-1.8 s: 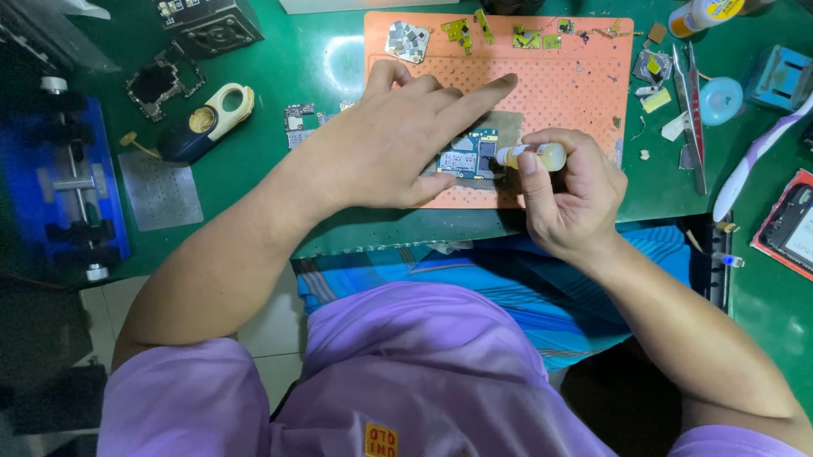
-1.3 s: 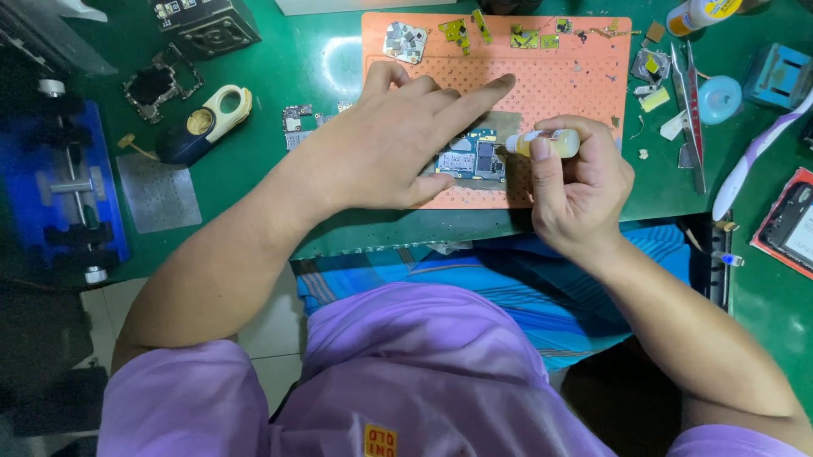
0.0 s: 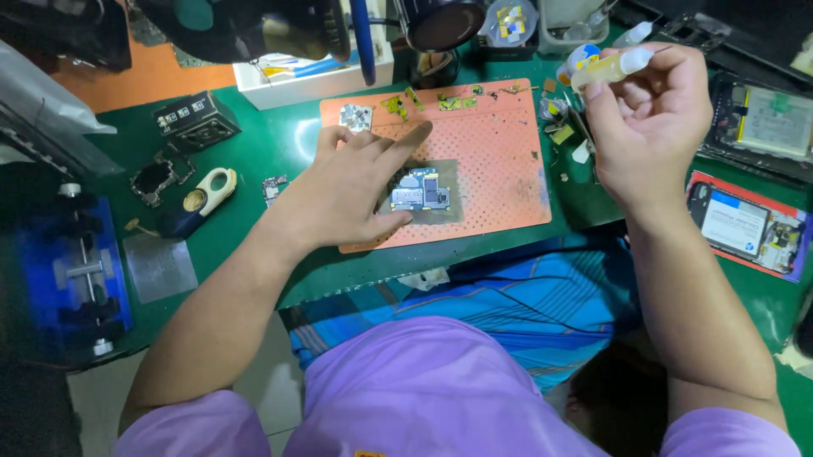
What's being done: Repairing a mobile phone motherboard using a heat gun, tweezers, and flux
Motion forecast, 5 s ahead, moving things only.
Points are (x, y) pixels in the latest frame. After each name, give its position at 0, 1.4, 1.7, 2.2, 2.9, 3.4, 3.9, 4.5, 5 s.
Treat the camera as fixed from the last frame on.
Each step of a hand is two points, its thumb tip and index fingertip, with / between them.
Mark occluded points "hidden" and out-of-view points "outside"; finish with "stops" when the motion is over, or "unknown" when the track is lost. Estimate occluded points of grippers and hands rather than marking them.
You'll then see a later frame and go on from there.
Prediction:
small flux dropper bottle: (610, 69) (628, 46) stops
metal tweezers: (578, 121) (585, 124) (617, 132) (589, 193) (424, 272) (347, 289) (348, 287) (394, 272) (564, 234)
white wiping cloth: hidden hidden hidden hidden (341, 287) (328, 272) (331, 274) (313, 266) (236, 271)
left hand: (412, 221)/(428, 124) (425, 193)/(384, 205) (423, 199)/(378, 210) (446, 291)/(444, 289) (334, 276)/(320, 274) (314, 294)/(312, 288) (313, 296)/(312, 296) (304, 297)/(301, 281) (365, 242)/(373, 215)
right hand: (589, 76)/(620, 54) (599, 153)/(608, 151) (619, 155)/(632, 154) (613, 198)/(605, 166) (457, 295)/(428, 260) (376, 313)/(349, 284) (398, 324)/(360, 285) (435, 318)/(375, 269) (528, 244)/(531, 226)

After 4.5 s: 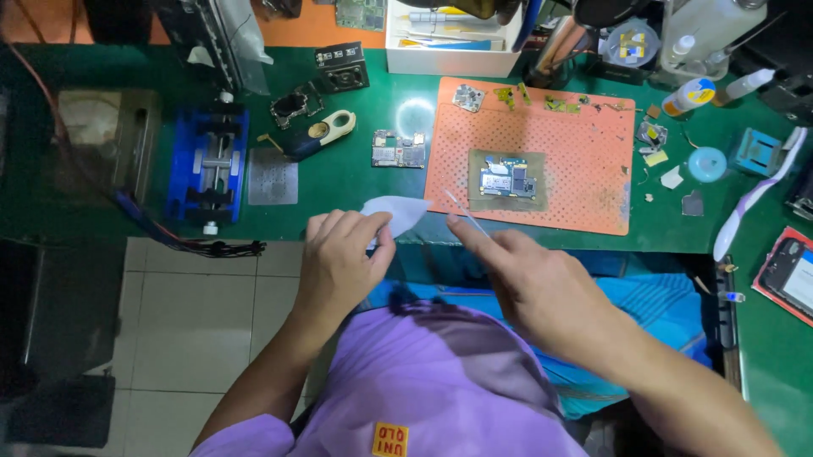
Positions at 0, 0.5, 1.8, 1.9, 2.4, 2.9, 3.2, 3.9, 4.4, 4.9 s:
metal tweezers: (475, 225) (643, 230) (556, 197) (545, 200) (558, 181) (568, 208) (580, 216) (586, 236) (595, 218) (580, 189)
white wiping cloth: (394, 213) (331, 198) stops
blue phone motherboard: (507, 178) (507, 178) (505, 191) (504, 189) (511, 190) (515, 187) (516, 186) (516, 186) (516, 186) (525, 185)
left hand: (387, 230)/(389, 214) (457, 192)/(473, 168) (476, 173)/(484, 146) (477, 159)/(483, 147) (490, 148)/(485, 151) (489, 148)/(485, 150) (486, 139)/(481, 142) unknown
right hand: (500, 277)/(460, 217) (604, 235)/(610, 220) (515, 215)/(532, 194) (500, 215)/(531, 195) (521, 211)/(544, 178) (533, 210)/(551, 206) (551, 213)/(553, 208) (570, 216)/(562, 201) (567, 210)/(566, 197) (548, 201)/(559, 175)

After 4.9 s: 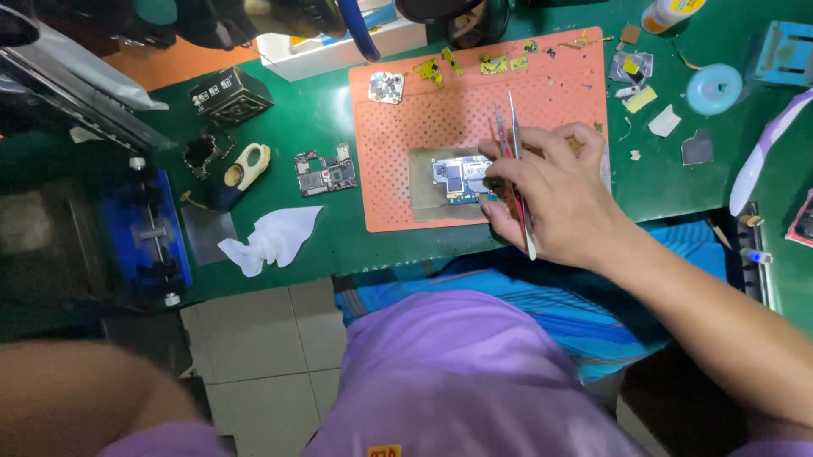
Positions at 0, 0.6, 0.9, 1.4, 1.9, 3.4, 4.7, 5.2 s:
metal tweezers: (518, 178) (514, 183) (507, 180) (562, 204) (562, 213) (543, 200) stops
blue phone motherboard: (462, 178) (451, 179) (445, 174) (469, 167) stops
grey-brown square pad: (448, 194) (442, 194) (438, 193) (470, 200) stops
teal heat gun with black hose: hidden (182, 180) (240, 185) (319, 164) (369, 160) (405, 167) (407, 157) (397, 160)
left hand: (88, 323)/(158, 269) (141, 248)/(270, 202) (182, 255)/(327, 197) (312, 204)/(360, 148) (349, 225)/(401, 109) (399, 223)/(432, 107) (416, 205)/(439, 92) (402, 199)/(419, 101)
right hand: (485, 199)/(490, 167) (474, 201)/(485, 177) (470, 201)/(479, 173) (536, 206)/(529, 168) (530, 214)/(525, 162) (521, 199)/(518, 163) stops

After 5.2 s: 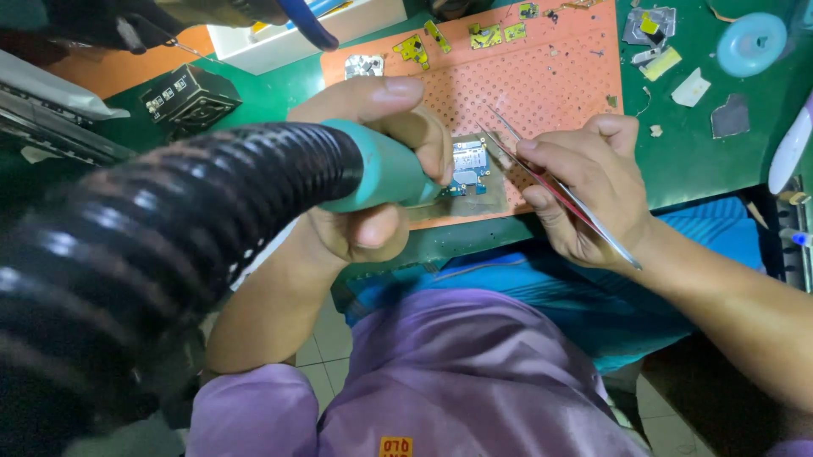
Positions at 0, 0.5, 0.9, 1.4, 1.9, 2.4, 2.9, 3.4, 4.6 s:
teal heat gun with black hose: (381, 169) (394, 172) (396, 177) (398, 177) (393, 177) (393, 171) (384, 165) (410, 171) (415, 173)
left hand: (390, 217)/(404, 92) (404, 229)/(423, 91) (400, 239)/(428, 92) (417, 191)/(423, 91) (402, 242)/(410, 98) (408, 226)/(428, 92) (388, 226)/(410, 89) (407, 243)/(420, 95) (425, 237)/(442, 96)

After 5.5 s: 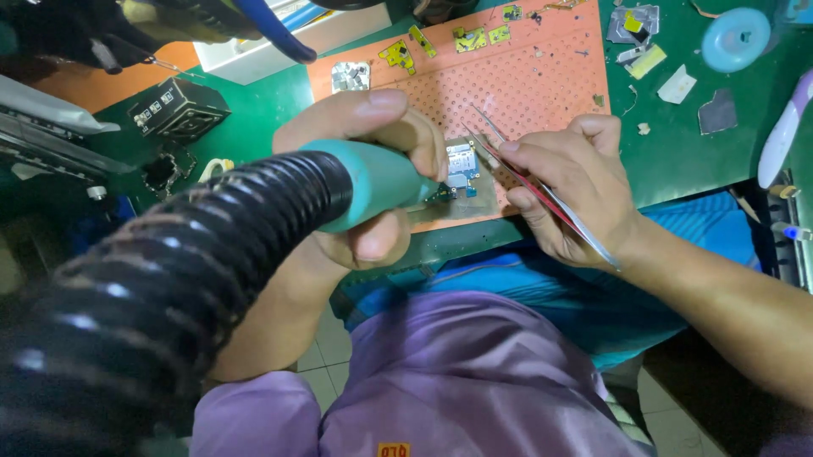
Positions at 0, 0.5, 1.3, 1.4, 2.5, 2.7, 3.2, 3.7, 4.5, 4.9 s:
metal tweezers: (546, 192) (548, 189) (548, 189) (547, 188) (561, 182) (568, 181) stops
teal heat gun with black hose: (373, 180) (364, 179) (360, 168) (362, 164) (349, 182) (354, 185) (356, 185) (361, 188) (375, 193) (382, 184)
left hand: (413, 241)/(405, 101) (383, 240)/(397, 98) (360, 233)/(386, 99) (358, 232)/(382, 96) (347, 240)/(379, 108) (350, 252)/(375, 113) (364, 249)/(389, 114) (377, 250)/(404, 117) (387, 257)/(405, 117) (375, 256)/(403, 117)
right hand: (517, 195)/(510, 153) (517, 195)/(510, 151) (519, 191)/(512, 147) (518, 191)/(512, 147) (523, 178)/(518, 147) (526, 178)/(519, 148) (527, 178)/(527, 149) stops

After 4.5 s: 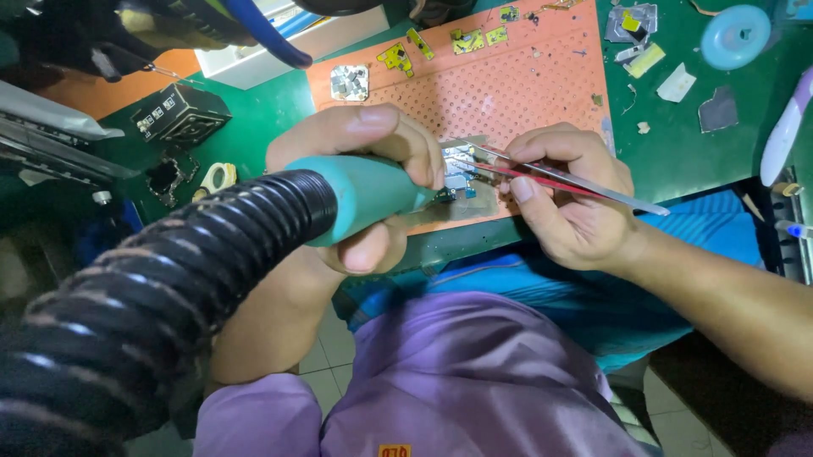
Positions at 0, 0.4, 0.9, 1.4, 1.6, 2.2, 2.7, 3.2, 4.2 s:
teal heat gun with black hose: (362, 194) (369, 185) (348, 177) (347, 166) (360, 167) (337, 161) (350, 154) (365, 148) (348, 179)
left hand: (375, 259)/(391, 118) (363, 257)/(389, 118) (370, 234)/(366, 104) (364, 233)/(362, 91) (365, 222)/(375, 86) (350, 220)/(342, 82) (363, 208)/(366, 75) (372, 207)/(369, 76) (357, 241)/(381, 106)

